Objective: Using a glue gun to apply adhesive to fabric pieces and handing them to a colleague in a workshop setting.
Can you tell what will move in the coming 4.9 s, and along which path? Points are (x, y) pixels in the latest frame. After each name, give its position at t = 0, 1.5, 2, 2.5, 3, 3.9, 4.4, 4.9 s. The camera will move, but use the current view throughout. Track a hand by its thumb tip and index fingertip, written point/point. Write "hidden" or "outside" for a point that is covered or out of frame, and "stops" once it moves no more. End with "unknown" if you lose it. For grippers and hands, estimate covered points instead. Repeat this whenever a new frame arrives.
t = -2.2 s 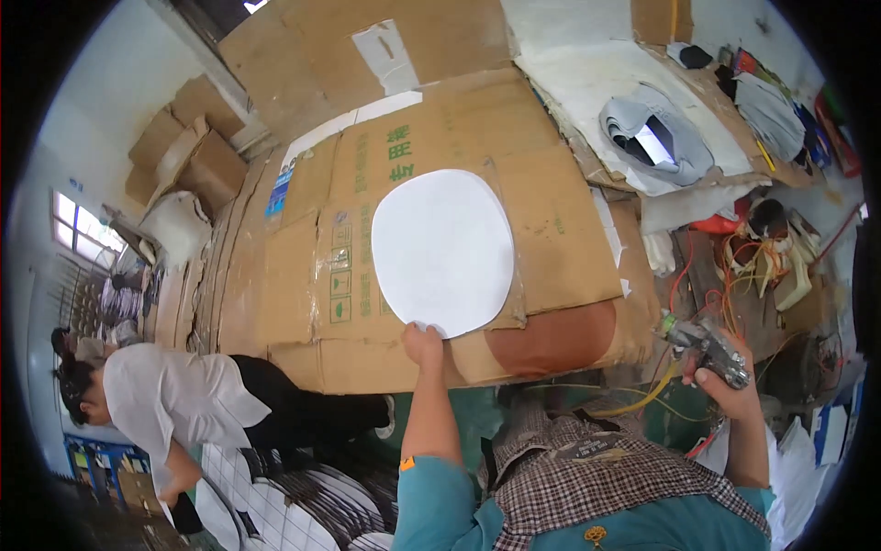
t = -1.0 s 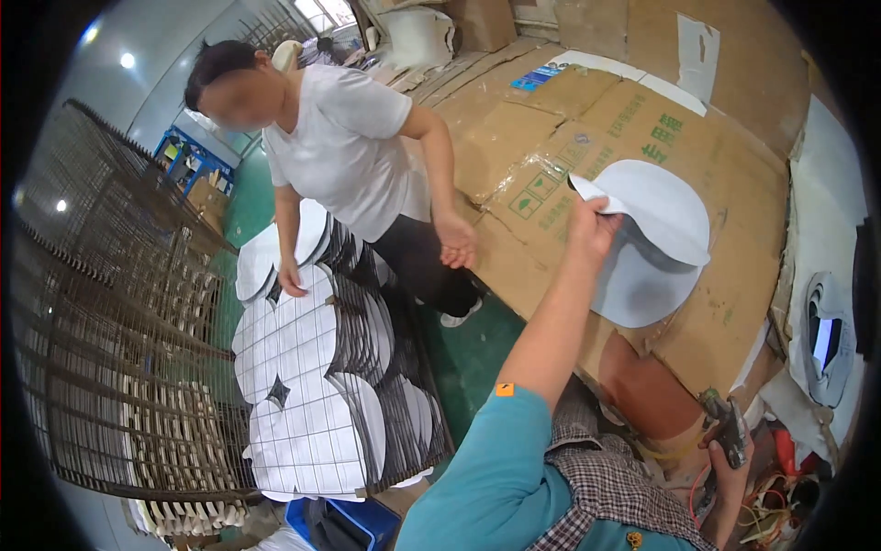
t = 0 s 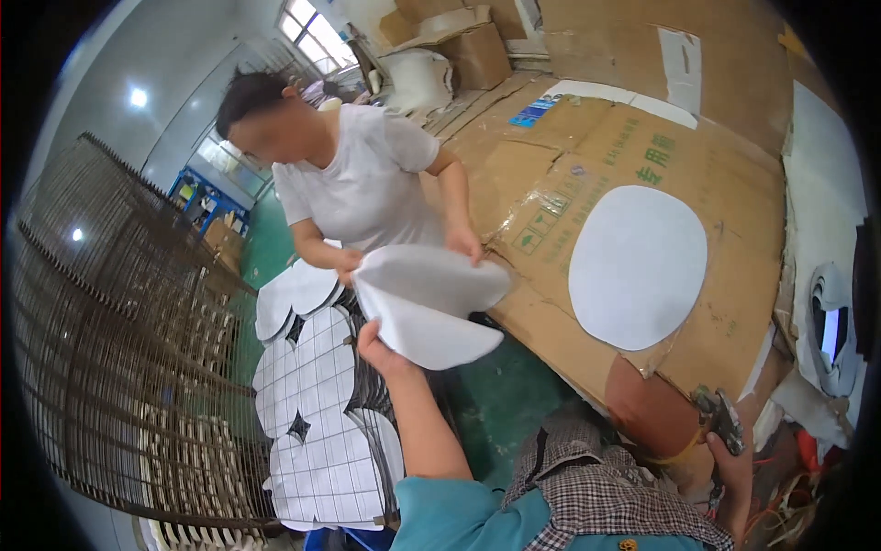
metal glue spray gun: (721, 417) (700, 529) (700, 514) (693, 539) (718, 519) (752, 469) (736, 477) (731, 507)
white oval fabric piece: (637, 267) (637, 267) (637, 267) (637, 267) (637, 266) (638, 263) (627, 241) (463, 268)
left hand: (373, 322)/(385, 297) (469, 348)/(476, 347) (489, 336)/(493, 338) (532, 318)/(535, 319) (579, 300)/(573, 295) (580, 292)/(578, 296) (556, 218)/(564, 207) (389, 235)/(402, 220)
right hand: (712, 434)/(721, 403) (674, 536)/(712, 511) (678, 515)/(707, 496) (667, 545)/(705, 519) (692, 525)/(725, 497) (730, 477)/(755, 450) (718, 490)/(742, 457) (707, 519)/(737, 491)

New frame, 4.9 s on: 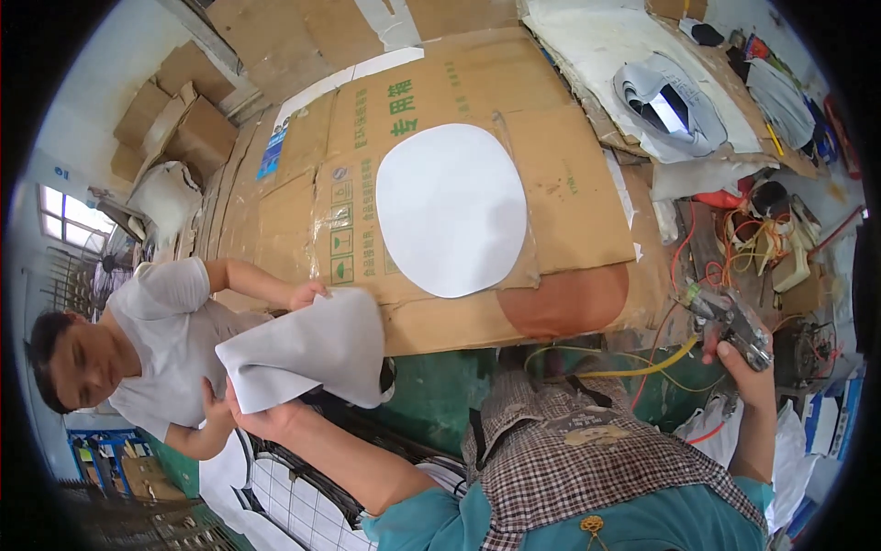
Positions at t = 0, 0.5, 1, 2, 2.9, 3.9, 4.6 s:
metal glue spray gun: (730, 322) (726, 355) (711, 390) (719, 312) (717, 344) (729, 347) (718, 376)
white oval fabric piece: (308, 351) (224, 318) (242, 521) hidden hidden hidden hidden
white oval fabric piece: (452, 209) (452, 209) (452, 209) (452, 203) (454, 198) (287, 358) (257, 518)
left hand: (228, 380)/(225, 357) (230, 432)/(222, 403) (307, 372)/(318, 356) (432, 281)/(427, 282) (442, 267)/(426, 258) (233, 418)/(227, 389) (390, 317)/(388, 313)
right hand: (719, 352)/(720, 305) (710, 383)/(713, 333) (698, 418)/(700, 367) (705, 334)/(708, 295) (702, 367)/(701, 321) (711, 376)/(716, 328) (708, 402)/(708, 351)

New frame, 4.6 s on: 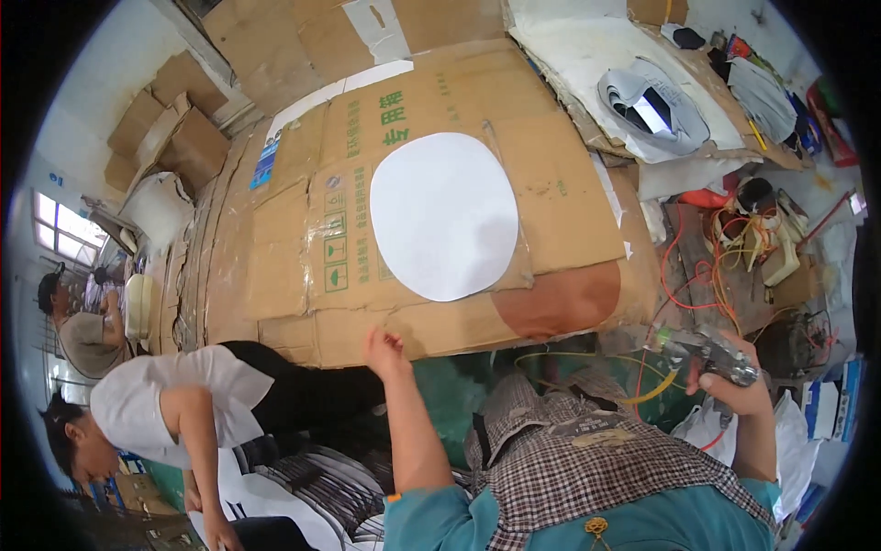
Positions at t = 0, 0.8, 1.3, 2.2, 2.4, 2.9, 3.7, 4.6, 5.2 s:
metal glue spray gun: (712, 354) (711, 273) (726, 289) (720, 283) (720, 307) (718, 336) (728, 375) (719, 303) (716, 275)
white oval fabric piece: (445, 216) (438, 213) (439, 212) (430, 214) (370, 281) (308, 403) (299, 547) hidden hidden
left hand: (379, 329)/(377, 326) (418, 293)/(414, 296) (420, 290)/(412, 294) (367, 262)/(354, 246) (261, 337)/(261, 306) (218, 444)/(208, 398) (378, 338)/(370, 332) (419, 294)/(413, 296) (427, 286)/(420, 284)
right hand: (705, 380)/(699, 332) (700, 303)/(695, 267) (720, 324)/(709, 281) (716, 314)/(701, 281) (712, 335)/(699, 287) (706, 366)/(695, 319) (716, 404)/(712, 349) (710, 335)/(706, 295) (711, 306)/(706, 269)

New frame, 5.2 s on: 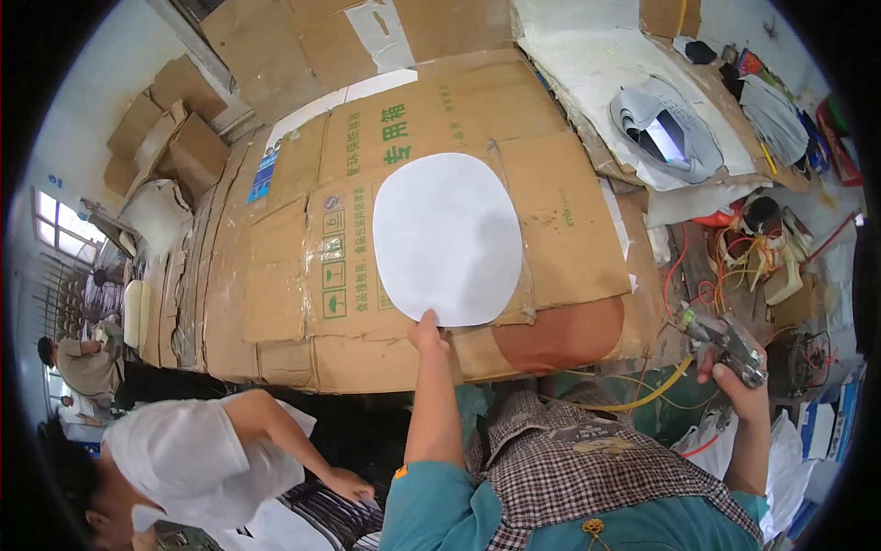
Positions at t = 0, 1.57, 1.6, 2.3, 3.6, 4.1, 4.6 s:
metal glue spray gun: (727, 344) (569, 239) stops
white oval fabric piece: (447, 240) (294, 486) (294, 490) (292, 490) hidden hidden hidden
left hand: (431, 311)/(424, 308) (264, 458)/(245, 429) (265, 465)/(245, 436) (287, 510)/(264, 487) (529, 435)/(523, 437) (509, 411)/(508, 414) (500, 414)/(500, 420)
right hand: (717, 369)/(717, 327) (512, 260)/(499, 235) (504, 272)/(488, 245) (512, 355)/(491, 350) (501, 336)/(478, 336) (504, 339)/(480, 340) (506, 351)/(481, 348)

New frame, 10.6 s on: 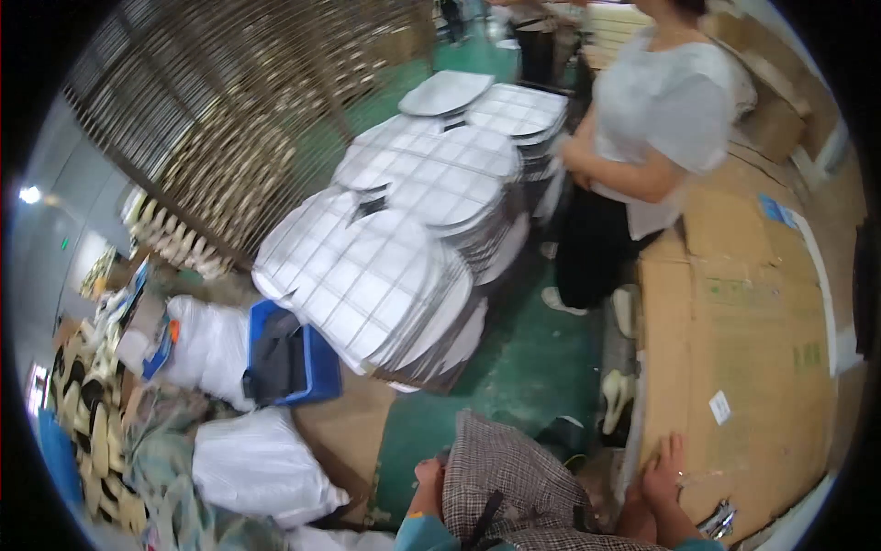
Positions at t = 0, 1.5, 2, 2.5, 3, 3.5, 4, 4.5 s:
stack of dark fabric pieces: (281, 344) (281, 344) (281, 344) (292, 315) (291, 307) (292, 307) (287, 314) (284, 312)
left hand: (430, 459)/(431, 463) (293, 372)/(294, 372) (294, 324)/(292, 317) (306, 329)/(295, 316) (295, 308)/(286, 301) (294, 311)/(288, 305) (301, 318)/(287, 310) (290, 320)/(282, 311)
right hand: (656, 461)/(664, 441) (312, 332)/(316, 338) (312, 315)/(321, 328) (311, 309)/(318, 322) (302, 302)/(303, 306) (304, 311)/(304, 292) (304, 311)/(293, 300) (301, 307)/(294, 296)

